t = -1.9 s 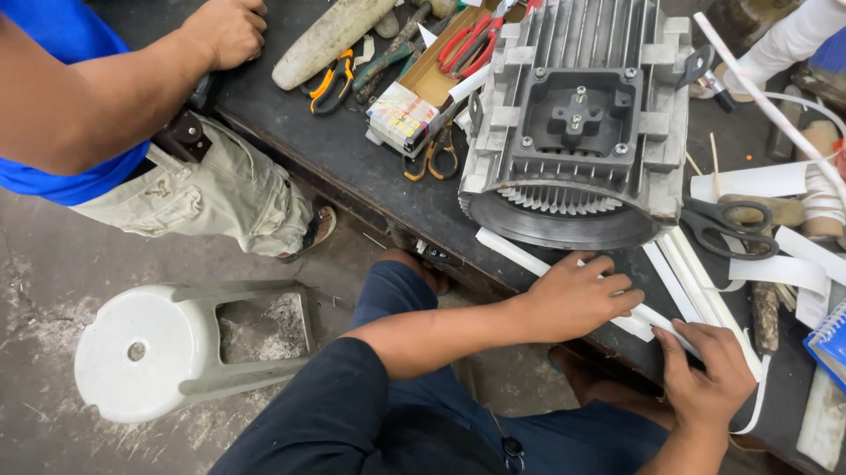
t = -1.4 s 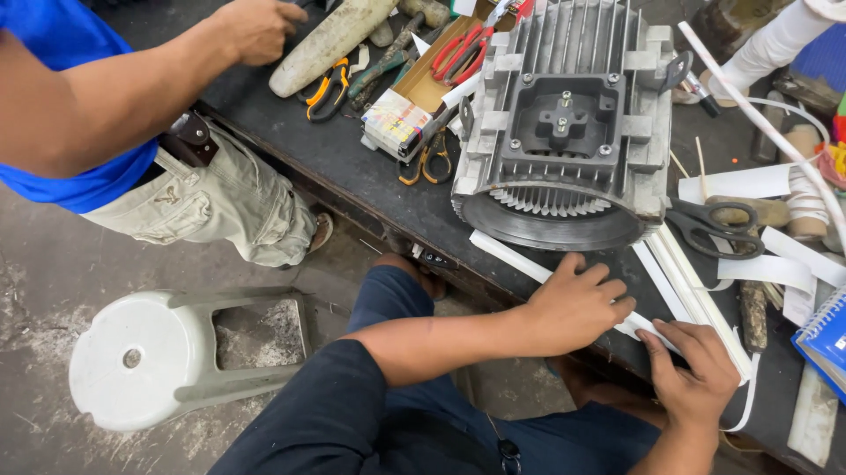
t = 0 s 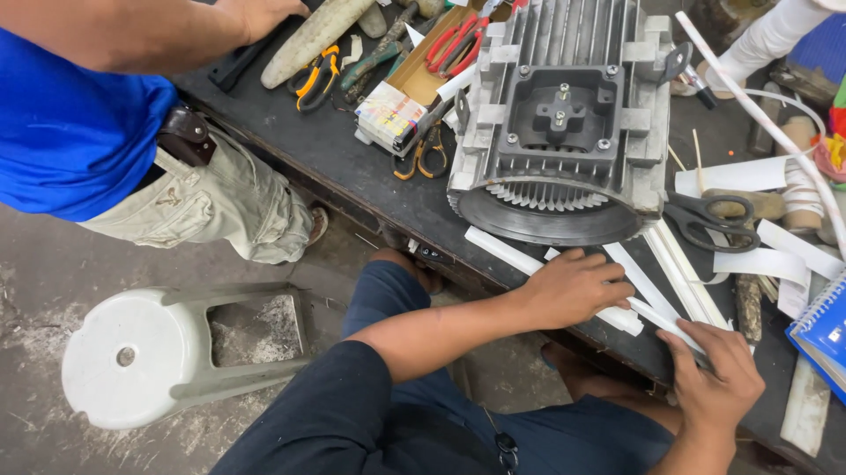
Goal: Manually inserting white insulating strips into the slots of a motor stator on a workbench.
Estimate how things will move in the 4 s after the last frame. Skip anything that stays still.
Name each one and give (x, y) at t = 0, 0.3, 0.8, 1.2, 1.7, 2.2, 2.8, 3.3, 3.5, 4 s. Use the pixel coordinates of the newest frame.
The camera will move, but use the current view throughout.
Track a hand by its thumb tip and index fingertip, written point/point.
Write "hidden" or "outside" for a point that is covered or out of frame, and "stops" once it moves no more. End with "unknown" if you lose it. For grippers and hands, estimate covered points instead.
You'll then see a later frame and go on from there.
left hand: (623, 307)/(624, 294) (621, 301)/(630, 291) (624, 301)/(622, 295) (623, 301)/(625, 295) (623, 298)/(626, 293) (623, 300)/(625, 288) (655, 319)/(654, 309) (640, 308)/(646, 315) (659, 324)/(667, 309) (643, 314)/(652, 319)
right hand: (662, 327)/(680, 324) (683, 330)/(695, 328) (684, 340)/(703, 333) (692, 342)/(707, 335) (697, 345)/(712, 337) (690, 341)/(706, 331) (683, 337)/(701, 326) (682, 336)/(689, 344) (677, 335)/(695, 328) (676, 336)/(684, 344)

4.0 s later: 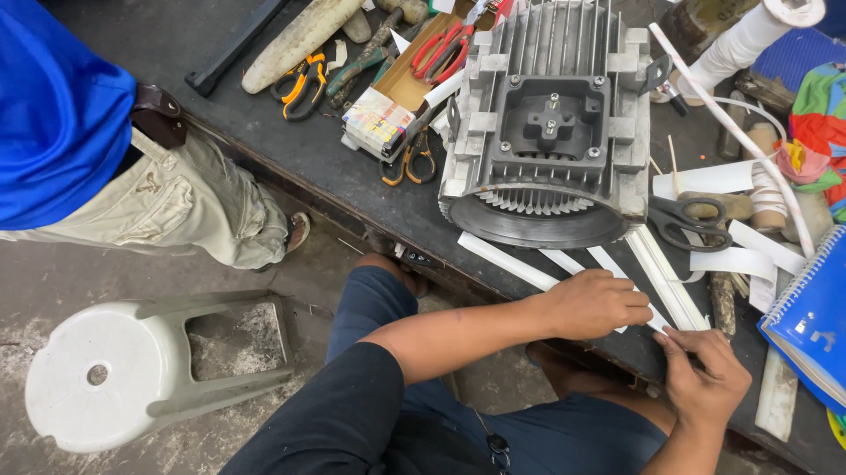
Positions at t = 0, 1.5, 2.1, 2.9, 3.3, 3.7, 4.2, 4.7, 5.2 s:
left hand: (628, 310)/(637, 316) (641, 318)/(634, 309) (640, 326)/(632, 312) (622, 308)/(643, 309) (626, 314)/(641, 309) (629, 316)/(640, 308) (629, 315)/(639, 307) (645, 323)/(643, 305) (648, 320)/(648, 303)
right hand: (660, 331)/(668, 338) (658, 330)/(675, 324) (659, 328)/(668, 328) (660, 325)/(671, 325) (661, 324)/(670, 325) (659, 323)/(669, 325) (662, 323)/(669, 324) (666, 323)/(673, 322) (664, 325)/(678, 322)

